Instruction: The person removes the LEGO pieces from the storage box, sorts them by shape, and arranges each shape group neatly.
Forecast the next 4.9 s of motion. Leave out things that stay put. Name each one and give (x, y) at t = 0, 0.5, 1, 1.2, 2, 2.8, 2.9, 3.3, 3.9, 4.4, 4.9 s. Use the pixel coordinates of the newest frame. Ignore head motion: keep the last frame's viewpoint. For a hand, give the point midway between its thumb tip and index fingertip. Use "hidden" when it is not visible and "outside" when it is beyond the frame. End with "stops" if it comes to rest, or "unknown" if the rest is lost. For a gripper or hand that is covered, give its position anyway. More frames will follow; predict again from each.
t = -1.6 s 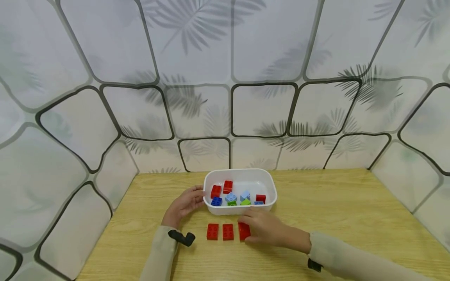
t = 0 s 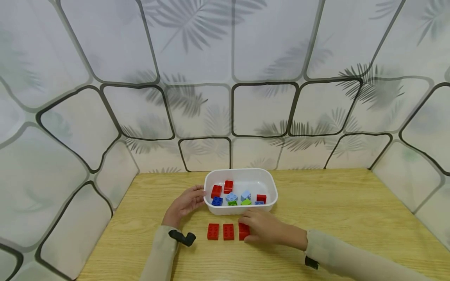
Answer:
right hand: (240, 230) (240, 231) (240, 230) (240, 230) (240, 227) (233, 193) (232, 190) (229, 186) stops

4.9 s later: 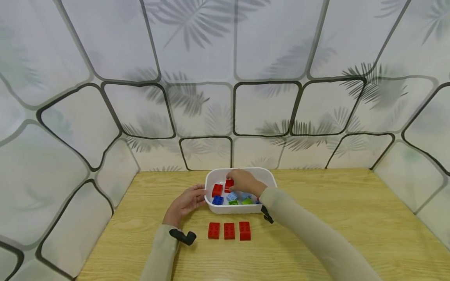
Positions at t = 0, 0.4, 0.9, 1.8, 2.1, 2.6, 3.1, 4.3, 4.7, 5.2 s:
red LEGO brick: (229, 186) (229, 186) (231, 185) (234, 186) (234, 186) (235, 185) (236, 184) (250, 211) (255, 215) (259, 225)
right hand: (228, 184) (228, 187) (230, 186) (233, 187) (233, 187) (233, 185) (234, 186) (248, 210) (255, 216) (257, 226)

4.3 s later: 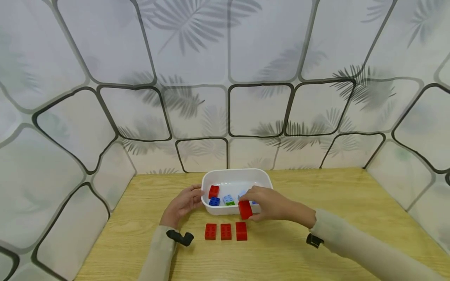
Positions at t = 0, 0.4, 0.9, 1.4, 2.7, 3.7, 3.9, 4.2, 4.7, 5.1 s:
red LEGO brick: (245, 210) (251, 214) (255, 224) (255, 227) stops
right hand: (244, 210) (251, 215) (253, 225) (254, 226) (254, 229) (253, 229) (253, 229) (252, 228) (253, 213) (256, 193)

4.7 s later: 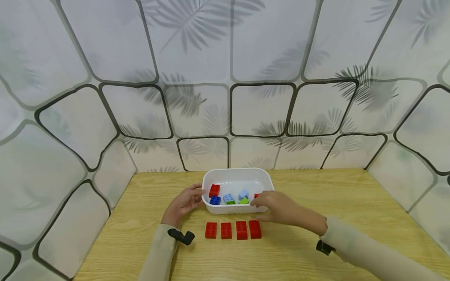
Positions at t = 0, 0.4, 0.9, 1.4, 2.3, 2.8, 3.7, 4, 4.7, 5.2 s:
red LEGO brick: (257, 195) (257, 195) (257, 195) (257, 195) (258, 196) (256, 196) (255, 194) (254, 192) (258, 194) (264, 204)
right hand: (254, 212) (257, 193) (256, 191) (256, 192) (256, 200) (254, 198) (251, 196) (249, 193) (253, 196) (260, 208)

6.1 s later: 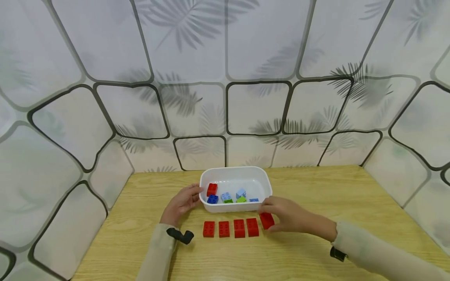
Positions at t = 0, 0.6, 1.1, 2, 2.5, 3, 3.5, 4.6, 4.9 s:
right hand: (262, 223) (264, 228) (262, 227) (262, 228) (261, 229) (261, 226) (256, 212) (220, 185) (216, 187)

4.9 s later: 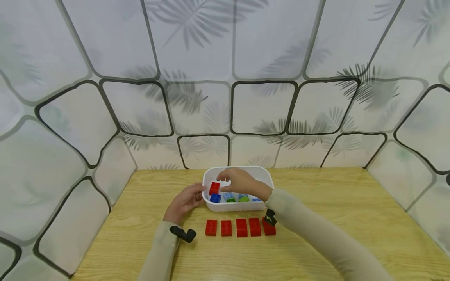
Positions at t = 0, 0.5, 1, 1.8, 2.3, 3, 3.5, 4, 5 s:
red LEGO brick: (214, 188) (214, 188) (214, 188) (215, 187) (216, 185) (219, 185) (223, 182) (231, 182) (244, 195)
right hand: (219, 186) (216, 186) (214, 186) (215, 186) (215, 186) (219, 186) (222, 183) (230, 183) (243, 195)

